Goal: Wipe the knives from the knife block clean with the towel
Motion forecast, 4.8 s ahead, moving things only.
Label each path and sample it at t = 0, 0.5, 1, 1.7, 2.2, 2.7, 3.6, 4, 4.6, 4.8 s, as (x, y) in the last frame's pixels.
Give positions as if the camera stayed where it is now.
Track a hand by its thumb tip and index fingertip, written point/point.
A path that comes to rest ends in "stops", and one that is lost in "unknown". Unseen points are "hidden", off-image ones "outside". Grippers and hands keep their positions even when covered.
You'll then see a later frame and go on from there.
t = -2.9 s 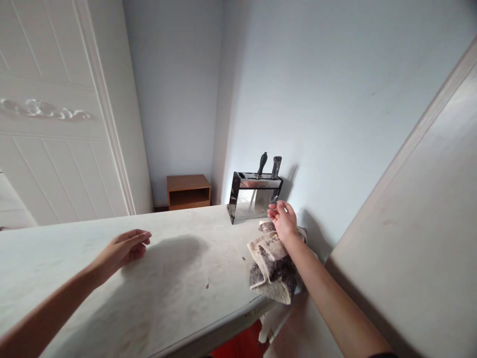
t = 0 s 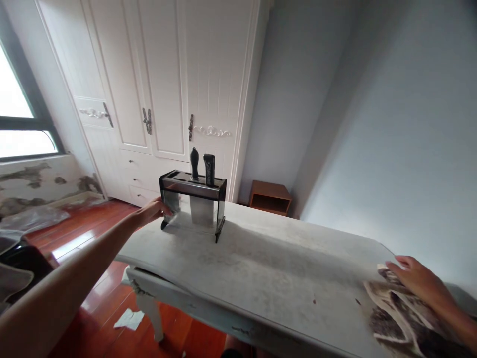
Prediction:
brown and cream towel: (402, 316) (351, 294) (301, 272) (245, 240) (240, 234) (235, 231) (238, 238) stops
left hand: (172, 214)/(177, 203) (167, 219)/(174, 209) (137, 200)/(135, 192) (250, 269)/(257, 259) (234, 255)/(241, 245) (227, 249)/(232, 243) (299, 264)/(295, 271) (295, 247)/(296, 250) (295, 243)/(296, 246) (295, 243)/(296, 246)

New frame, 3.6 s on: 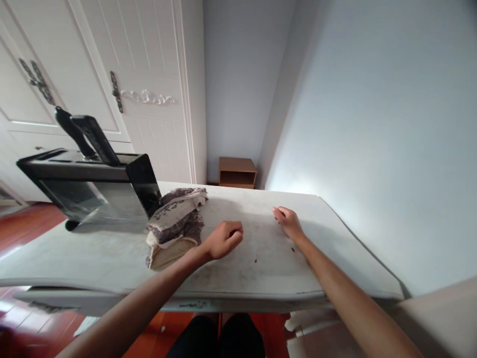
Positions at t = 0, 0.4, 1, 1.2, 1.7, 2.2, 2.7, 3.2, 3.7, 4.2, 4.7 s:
brown and cream towel: (177, 226) (177, 226) (177, 226) (177, 226) (177, 226) (177, 226) (177, 226) (188, 212) (241, 207) (262, 209) (265, 211)
left hand: (240, 235)/(236, 242) (241, 219)/(242, 221) (239, 215)/(241, 217) (240, 215)/(241, 218) (242, 213)/(239, 220) (219, 218)/(214, 222) (161, 214)/(167, 218) (191, 235)/(190, 213) (245, 229)/(249, 216) (271, 236)/(281, 227) (281, 247)/(289, 238)
right hand: (273, 207)/(276, 220) (269, 215)/(274, 226) (268, 217)/(275, 228) (268, 217)/(274, 228) (269, 216)/(275, 227) (271, 214)/(275, 225) (268, 217)/(274, 227) (267, 218)/(273, 228) (265, 212)/(262, 212) (278, 204)/(273, 208) (274, 212)/(273, 205)

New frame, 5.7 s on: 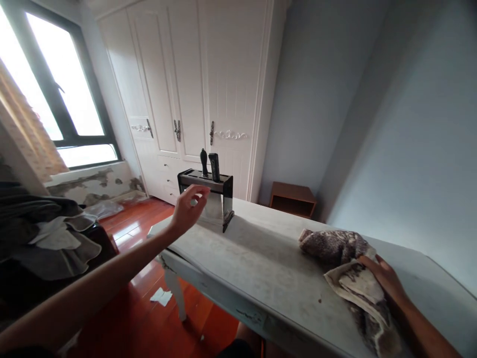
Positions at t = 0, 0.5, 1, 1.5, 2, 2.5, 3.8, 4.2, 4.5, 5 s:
brown and cream towel: (350, 273) (347, 271) (346, 269) (346, 267) (344, 267) (343, 266) (341, 277) (334, 280) (336, 272) (333, 272)
black-handled cleaver: (215, 185) (215, 185) (213, 186) (212, 164) (213, 151) (215, 142) (310, 205) (336, 228) (337, 239) (336, 237)
left hand: (207, 197)/(211, 192) (223, 168)/(215, 161) (222, 171)/(217, 165) (220, 148)/(213, 142) (224, 133)/(219, 124) (231, 124)/(229, 110) (314, 197)/(303, 186) (344, 231)/(331, 222) (338, 263)/(332, 258) (309, 261)/(306, 253)

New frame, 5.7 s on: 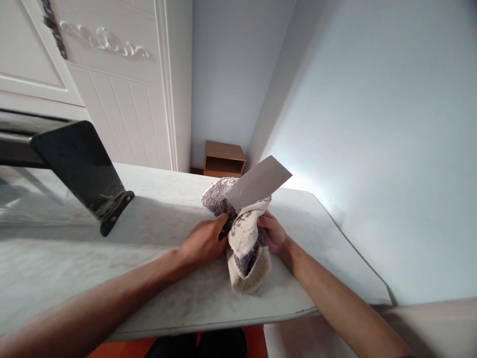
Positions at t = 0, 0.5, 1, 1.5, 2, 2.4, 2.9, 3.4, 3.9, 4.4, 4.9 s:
brown and cream towel: (244, 237) (239, 234) (262, 210) (283, 199) (265, 217) (262, 223) (250, 237) (262, 217) (261, 233) (263, 245) (268, 224)
black-handled cleaver: (253, 189) (254, 191) (241, 194) (233, 187) (240, 204) (236, 201) (244, 193) (236, 201) (236, 199) (241, 196) (237, 198)
left hand: (229, 233)/(229, 229) (221, 230)/(220, 226) (205, 223)/(205, 224) (203, 218)/(202, 218) (212, 230)/(212, 230) (213, 230)/(212, 229) (214, 229)/(214, 223) (212, 230)/(213, 228) (212, 229)/(213, 227) (212, 229)/(214, 227) (214, 230)/(216, 224)
right hand: (255, 224)/(249, 212) (246, 214)/(242, 210) (272, 193)/(267, 190) (292, 187)/(295, 182) (262, 204)/(267, 194) (256, 209)/(259, 196) (233, 226)/(232, 197) (261, 195)/(274, 177) (249, 215)/(245, 193) (245, 228)/(234, 210) (269, 199)/(274, 187)

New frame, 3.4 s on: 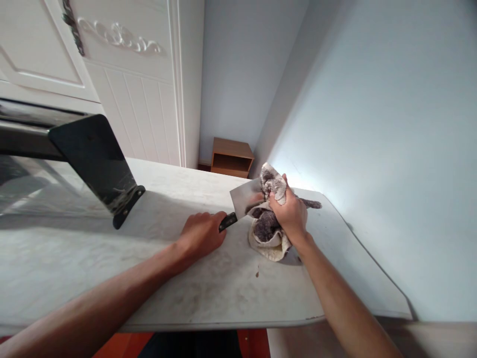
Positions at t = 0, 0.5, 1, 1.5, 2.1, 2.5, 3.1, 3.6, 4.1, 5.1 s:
brown and cream towel: (271, 217) (270, 233) (272, 246) (277, 225) (283, 219) (270, 227) (260, 244) (267, 225) (281, 217) (259, 239)
black-handled cleaver: (245, 200) (245, 197) (250, 194) (246, 197) (249, 194) (246, 189) (264, 188) (250, 196) (248, 190) (251, 194)
left hand: (220, 228)/(221, 225) (220, 227)/(221, 224) (220, 227)/(222, 225) (222, 228)/(224, 222) (222, 227)/(224, 227) (226, 225)/(226, 225) (234, 230)/(233, 229) (231, 227)/(229, 229) (225, 222)/(229, 224) (225, 232)/(229, 230)
right hand: (271, 194)/(285, 176) (258, 214)/(254, 192) (253, 228)/(243, 208) (280, 198)/(284, 187) (289, 195)/(296, 185) (265, 208)/(269, 190) (250, 239)/(247, 210) (276, 199)/(288, 183) (292, 193)/(294, 188) (251, 229)/(249, 199)

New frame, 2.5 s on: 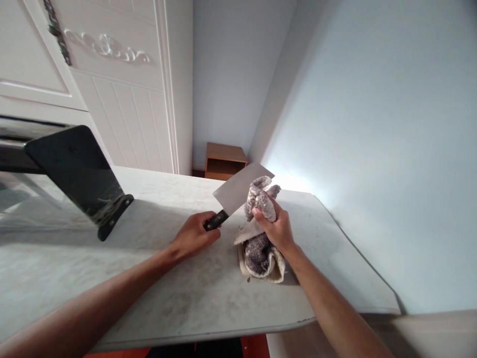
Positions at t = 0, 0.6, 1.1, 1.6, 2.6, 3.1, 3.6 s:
brown and cream towel: (260, 231) (249, 249) (257, 229) (272, 220) (249, 243) (263, 232) (278, 228)
black-handled cleaver: (236, 194) (253, 192) (239, 201) (236, 194) (240, 199) (240, 210) (240, 205)
left hand: (217, 231)/(217, 231) (224, 236)/(223, 234) (221, 233)/(219, 235) (214, 228)/(218, 229) (214, 238)/(218, 236) (211, 247)/(218, 241) (206, 240)/(213, 236)
right hand: (255, 212)/(259, 194) (240, 244)/(236, 215) (265, 203)/(277, 187) (281, 196)/(284, 191) (241, 234)/(237, 204) (264, 206)/(269, 187) (277, 194)/(265, 195)

